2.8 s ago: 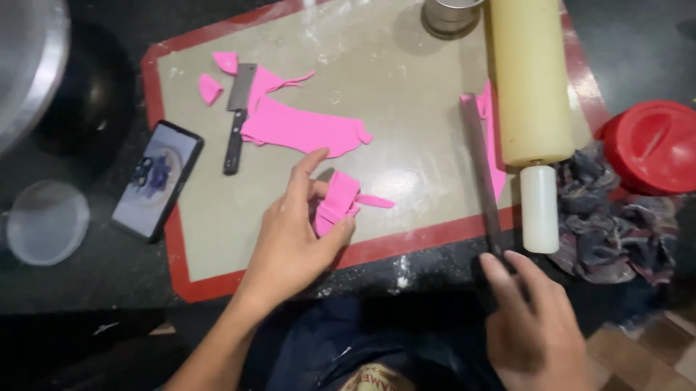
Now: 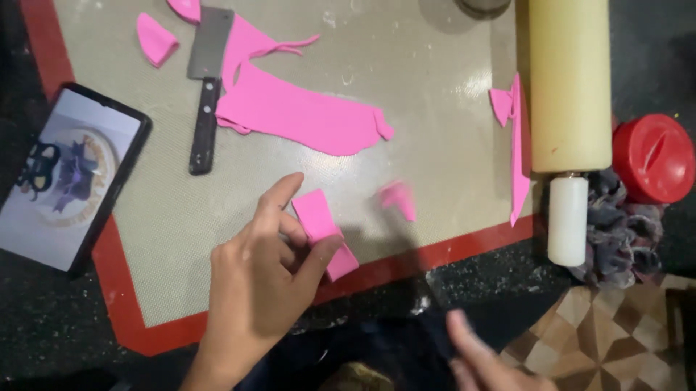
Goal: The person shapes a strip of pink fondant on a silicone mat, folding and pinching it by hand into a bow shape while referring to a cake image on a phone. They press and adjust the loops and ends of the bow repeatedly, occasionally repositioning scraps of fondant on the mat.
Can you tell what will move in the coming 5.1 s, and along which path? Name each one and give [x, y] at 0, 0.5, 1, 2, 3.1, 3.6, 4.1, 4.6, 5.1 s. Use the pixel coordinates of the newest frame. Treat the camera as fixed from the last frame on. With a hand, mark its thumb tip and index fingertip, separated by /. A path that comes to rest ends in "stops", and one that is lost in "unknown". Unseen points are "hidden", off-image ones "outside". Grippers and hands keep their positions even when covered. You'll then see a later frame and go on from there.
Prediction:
pink fondant bow: [324, 234] [350, 219] [347, 231] [355, 221] [351, 225] [346, 226] [336, 226] [352, 233] [341, 237]
steel ruler: hidden [474, 186] [473, 203] stops
left hand: [338, 240]/[295, 179] [359, 248]/[348, 171] [350, 241]/[348, 173] [335, 251]/[325, 226] [325, 243]/[322, 230] [327, 248]/[327, 233] [328, 247]/[328, 233] [332, 250]/[333, 241] [331, 253]/[329, 243]

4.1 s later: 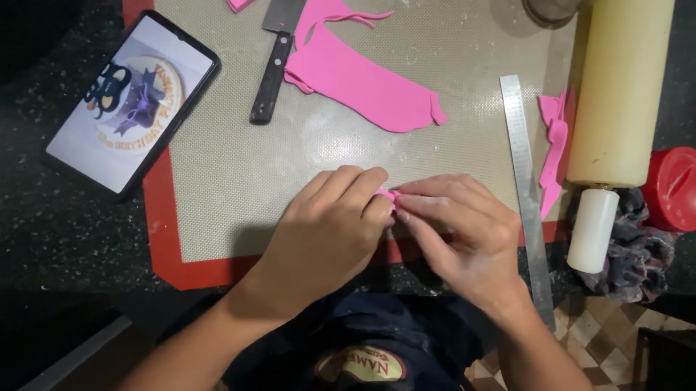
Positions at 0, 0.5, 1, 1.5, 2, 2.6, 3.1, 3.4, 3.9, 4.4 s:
pink fondant bow: [388, 198] [403, 208] [392, 210] [394, 210] [420, 204] [456, 224] [451, 219] [454, 218] stops
left hand: [374, 217]/[378, 204] [380, 220]/[383, 211] [379, 223]/[380, 212] [382, 217]/[376, 212] [420, 211]/[418, 172] [430, 250]/[437, 219] [424, 240]/[421, 227] [426, 238]/[422, 225] [427, 236]/[420, 228] [432, 239]/[427, 221]
right hand: [403, 210]/[402, 196] [424, 207]/[421, 184] [409, 216]/[404, 197] [408, 221]/[411, 201] [420, 228]/[424, 160] [453, 236]/[467, 197] [442, 229]/[457, 191] [443, 228]/[457, 188] [447, 227]/[463, 184] [447, 226]/[471, 183]

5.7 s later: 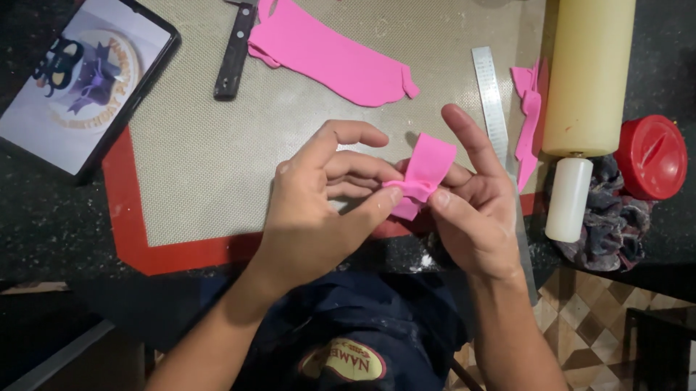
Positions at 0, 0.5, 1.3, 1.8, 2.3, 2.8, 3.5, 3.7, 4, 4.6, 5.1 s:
pink fondant bow: [420, 179] [417, 181] [421, 174] [398, 169] [382, 181] [385, 181] [383, 185] [371, 182] [369, 181] [371, 178] [372, 185]
left hand: [393, 193]/[381, 142] [389, 194]/[368, 130] [389, 190]/[397, 177] [371, 187]/[367, 151] [364, 189]/[358, 145] [358, 194]/[356, 185] [353, 198]/[358, 185] [355, 197]/[358, 187] [359, 195]/[355, 188] [355, 199]/[354, 187] [369, 204]/[364, 182]
right hand: [435, 197]/[451, 111] [428, 197]/[451, 114] [429, 190]/[459, 112] [417, 187]/[426, 92] [398, 207]/[393, 152] [397, 192]/[408, 179] [391, 197]/[403, 177] [378, 196]/[384, 174] [378, 194]/[380, 172] [386, 192]/[385, 177] [387, 186]/[389, 164]

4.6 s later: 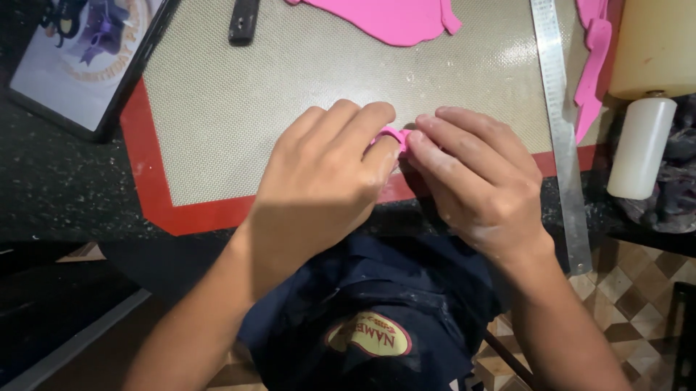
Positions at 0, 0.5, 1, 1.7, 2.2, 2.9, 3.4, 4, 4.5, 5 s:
pink fondant bow: [397, 139] [397, 147] [414, 122] [433, 137] [392, 137] [425, 134] [419, 130] [420, 129] [437, 140] [424, 138]
left hand: [377, 164]/[376, 150] [393, 170]/[387, 144] [385, 118]/[375, 107] [408, 130]/[405, 107] [389, 142]/[382, 112] [386, 161]/[394, 133] [390, 144]/[382, 138] [401, 152]/[400, 130] [407, 142]/[415, 121] [406, 149]/[417, 113]
right hand: [414, 156]/[414, 137] [415, 149]/[418, 121] [417, 148]/[418, 102] [425, 148]/[439, 105] [410, 153]/[422, 106] [443, 157]/[463, 119] [430, 153]/[442, 131] [418, 146]/[435, 73] [430, 158]/[461, 68] [427, 156]/[451, 85]

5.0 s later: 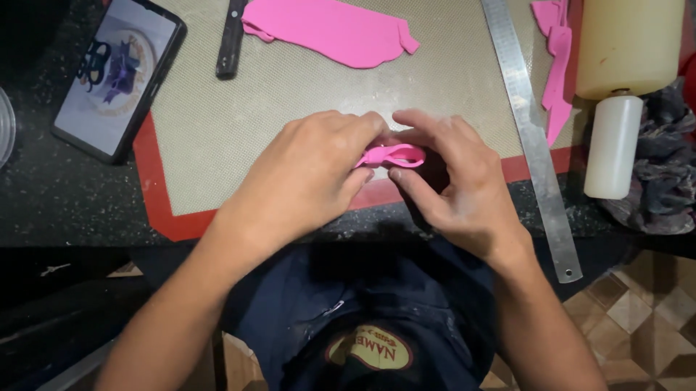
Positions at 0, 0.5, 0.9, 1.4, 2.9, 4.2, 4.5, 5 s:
pink fondant bow: [386, 156] [402, 143] [428, 148] [426, 151] [365, 155] [362, 169] [375, 159] [359, 164]
left hand: [371, 167]/[376, 136] [370, 145]/[385, 111] [387, 167]/[400, 127] [382, 175]/[402, 121] [360, 168]/[374, 109] [361, 179]/[358, 107] [352, 139]/[355, 91] [354, 180]/[362, 108]
right hand: [393, 172]/[403, 110] [392, 158]/[399, 87] [417, 166]/[433, 91] [419, 170]/[438, 95] [382, 169]/[383, 136] [391, 170]/[380, 139] [401, 134]/[387, 111] [390, 174]/[375, 146]

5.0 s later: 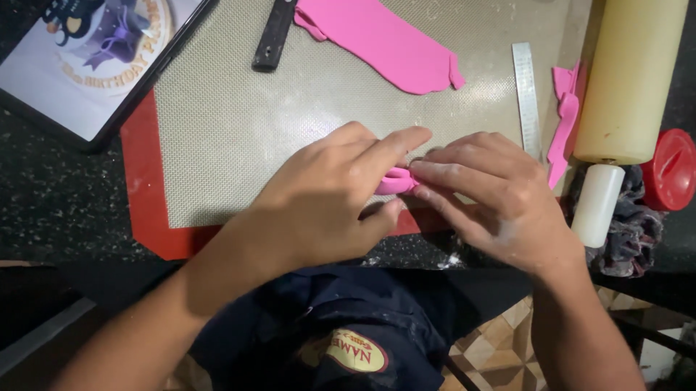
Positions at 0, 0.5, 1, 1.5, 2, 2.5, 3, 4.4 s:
pink fondant bow: [399, 181] [412, 190] [412, 192] [405, 185] [403, 188] [406, 190] [410, 192] [420, 203]
left hand: [397, 198]/[421, 129] [422, 208]/[436, 137] [418, 209]/[439, 129] [405, 198]/[429, 122] [409, 211]/[424, 130] [414, 207]/[424, 133] [412, 204]/[424, 137] [413, 214]/[417, 187]
right hand: [422, 194]/[416, 166] [432, 183]/[430, 168] [429, 191]/[431, 174] [417, 201]/[425, 167] [420, 199]/[421, 182] [423, 196]/[419, 183] [429, 184]/[427, 172] [482, 155]/[476, 141]

